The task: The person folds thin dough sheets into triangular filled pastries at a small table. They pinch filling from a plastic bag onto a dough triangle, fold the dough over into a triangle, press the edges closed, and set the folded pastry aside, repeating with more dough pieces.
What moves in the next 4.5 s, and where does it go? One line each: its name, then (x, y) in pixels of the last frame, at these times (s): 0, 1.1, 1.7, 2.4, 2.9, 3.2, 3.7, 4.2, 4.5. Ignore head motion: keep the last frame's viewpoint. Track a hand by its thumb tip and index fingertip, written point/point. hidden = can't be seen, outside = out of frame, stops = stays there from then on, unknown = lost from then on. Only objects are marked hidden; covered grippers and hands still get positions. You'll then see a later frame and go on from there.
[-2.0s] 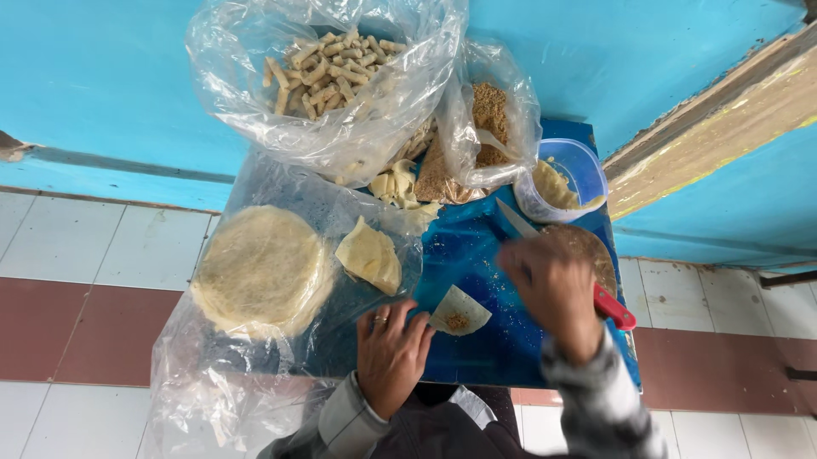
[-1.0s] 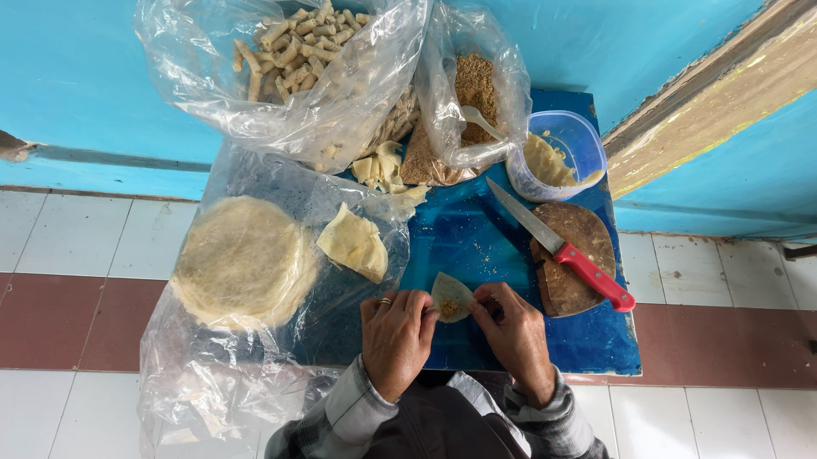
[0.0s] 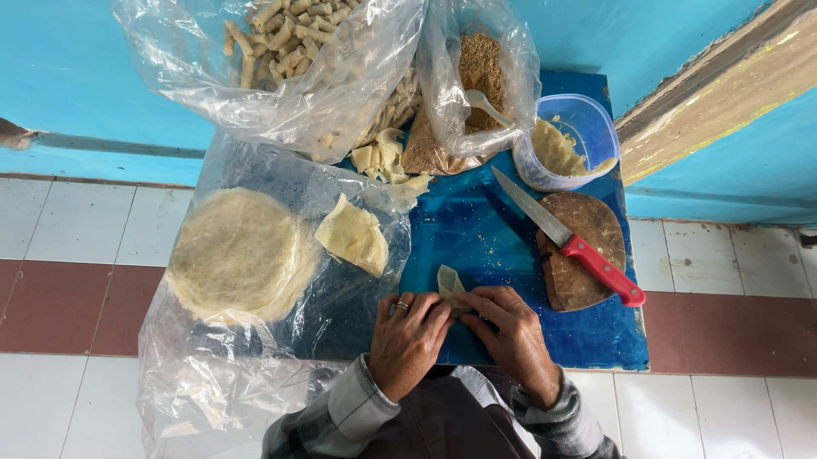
small filled dough wrapper: (452, 291) (461, 238) (460, 245) (458, 245) (459, 241) (459, 243) (464, 248) stops
left hand: (450, 322)/(448, 305) (455, 253)/(447, 248) (456, 266)/(451, 261) (452, 262)/(452, 254) (452, 258)/(454, 247) (446, 256)/(451, 246) (456, 253)/(454, 244) (455, 254)/(454, 248) (449, 253)/(457, 248)
right hand: (464, 322)/(462, 296) (472, 263)/(465, 248) (462, 260)/(466, 252) (462, 254)/(466, 247) (464, 254)/(466, 244) (462, 260)/(464, 248) (556, 167)/(579, 130) (555, 157)/(572, 142) (541, 148)/(556, 134)

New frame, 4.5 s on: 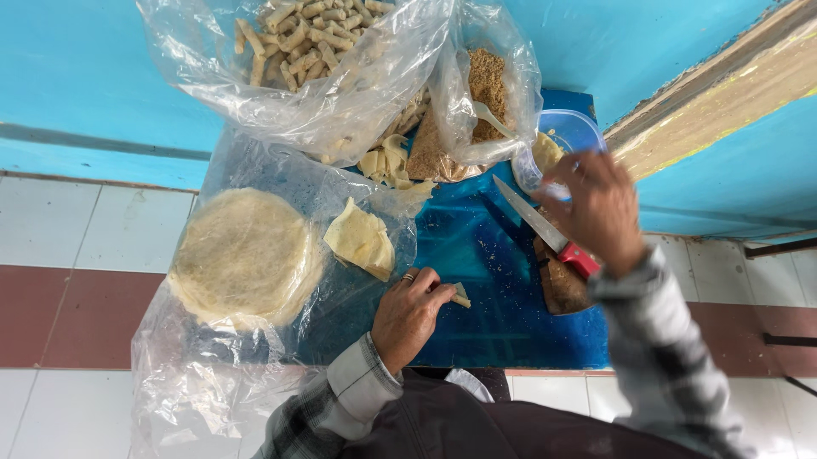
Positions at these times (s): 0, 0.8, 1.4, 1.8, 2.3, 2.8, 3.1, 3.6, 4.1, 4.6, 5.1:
small filled dough wrapper: (458, 297) (459, 297) (456, 292) (457, 291) (447, 330) hidden hidden hidden hidden hidden hidden
left hand: (444, 297)/(452, 291) (449, 299)/(449, 293) (442, 296)/(447, 286) (447, 293)/(446, 284) (454, 335)/(453, 320) (332, 87)/(328, 57) (347, 270)/(347, 255) (346, 294)/(347, 281) (346, 296)/(344, 284) (368, 302)/(369, 276) (371, 295)/(368, 267)
right hand: (536, 199)/(551, 186) (494, 303)/(472, 286) (461, 304)/(464, 288) (461, 298)/(469, 274) (459, 336)/(473, 317) (491, 325)/(501, 300) (402, 294)/(397, 265) (379, 213)/(371, 195) (377, 270)/(372, 244) (378, 260)/(366, 238) (380, 239)/(370, 217)

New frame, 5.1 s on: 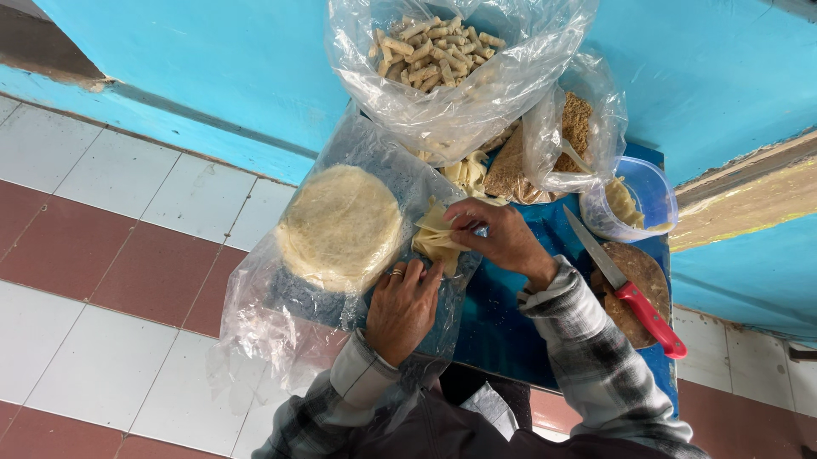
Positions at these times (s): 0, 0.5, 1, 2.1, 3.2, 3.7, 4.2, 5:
small stack of dough triangles: (437, 231) (439, 226) (520, 255) (519, 328) (518, 338) (522, 344) (516, 347) (523, 234)
left hand: (435, 286)/(439, 259) (440, 281)/(427, 254) (482, 299)/(476, 264) (501, 306)/(519, 310) (513, 326)/(521, 318) (506, 315)/(525, 325) (511, 340)/(524, 322) (502, 250)/(516, 229)
right hand: (453, 237)/(448, 215) (454, 240)/(449, 212) (526, 271)/(544, 241) (535, 326)/(547, 311) (534, 331)/(548, 304) (540, 357)/(552, 333) (528, 332)/(543, 308) (523, 259)/(528, 234)

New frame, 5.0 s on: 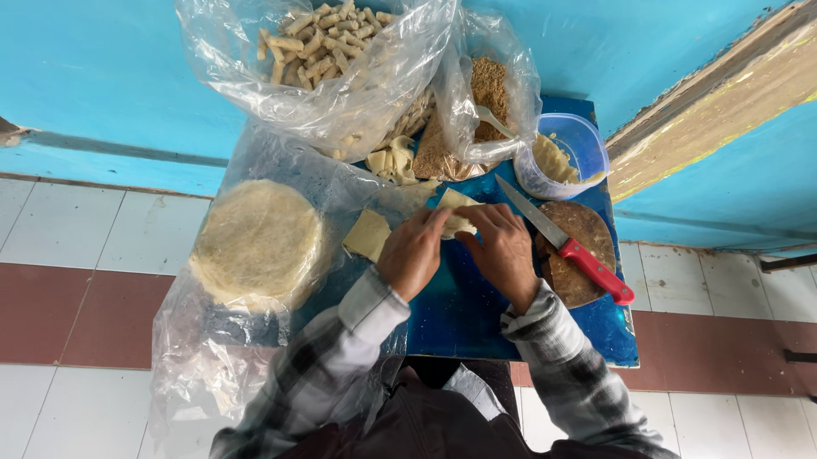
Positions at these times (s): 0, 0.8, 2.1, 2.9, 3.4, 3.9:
left hand: (438, 233)/(447, 209) (439, 257)/(443, 236) (431, 267)/(445, 253) (442, 311)/(448, 299) (436, 268)/(438, 257) (441, 255)/(447, 238)
right hand: (461, 237)/(459, 212) (454, 223)/(453, 216) (461, 312)/(464, 291) (458, 226)/(457, 220) (459, 228)/(457, 220) (464, 215)/(464, 208)

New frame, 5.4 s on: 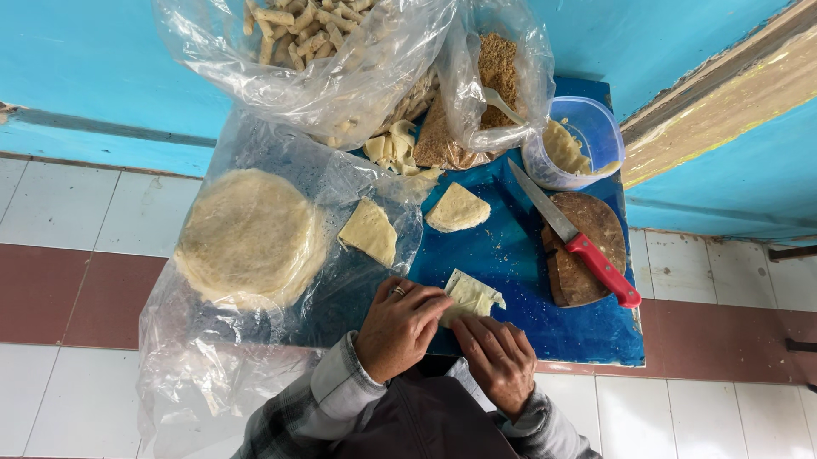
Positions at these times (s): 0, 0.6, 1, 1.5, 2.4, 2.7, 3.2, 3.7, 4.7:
thin dough triangle: hidden hidden hidden hidden hidden hidden (467, 197) (477, 188) (469, 308)
left hand: (437, 316)/(449, 301) (442, 323)/(450, 310) (444, 322)/(449, 313) (448, 307)/(454, 289) (439, 243)/(451, 223) (440, 234)/(452, 212) (446, 220)/(456, 200) (461, 232)/(464, 220) (435, 302)/(448, 296)
right hand: (470, 336)/(458, 318) (476, 227)/(474, 209) (462, 205)/(462, 201) (460, 197)/(464, 189) (471, 190)/(474, 182) (467, 191)/(467, 185) (460, 190)/(460, 161) (489, 162)/(485, 153) (470, 335)/(463, 319)

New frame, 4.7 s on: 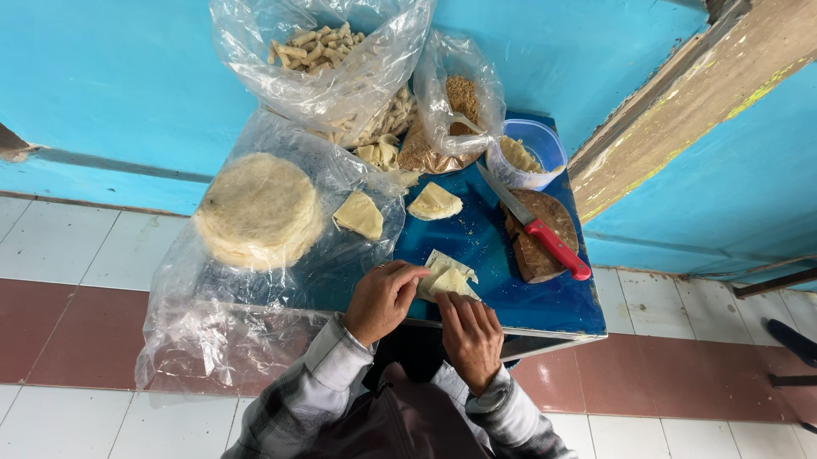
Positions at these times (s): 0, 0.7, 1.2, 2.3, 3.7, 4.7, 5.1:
thin dough triangle: hidden hidden hidden (498, 229) (441, 290) (447, 281) (447, 281)
left hand: (415, 277)/(427, 271) (419, 299)/(425, 294) (420, 295)/(424, 296) (415, 290)/(425, 284) (320, 229)/(279, 185) (439, 324)/(439, 296) (440, 321)/(440, 295)
right hand: (447, 309)/(440, 291) (449, 308)/(446, 296) (441, 208)/(440, 189) (520, 226)/(512, 225) (451, 299)/(460, 284) (473, 171)/(495, 158) (476, 169)/(509, 170)

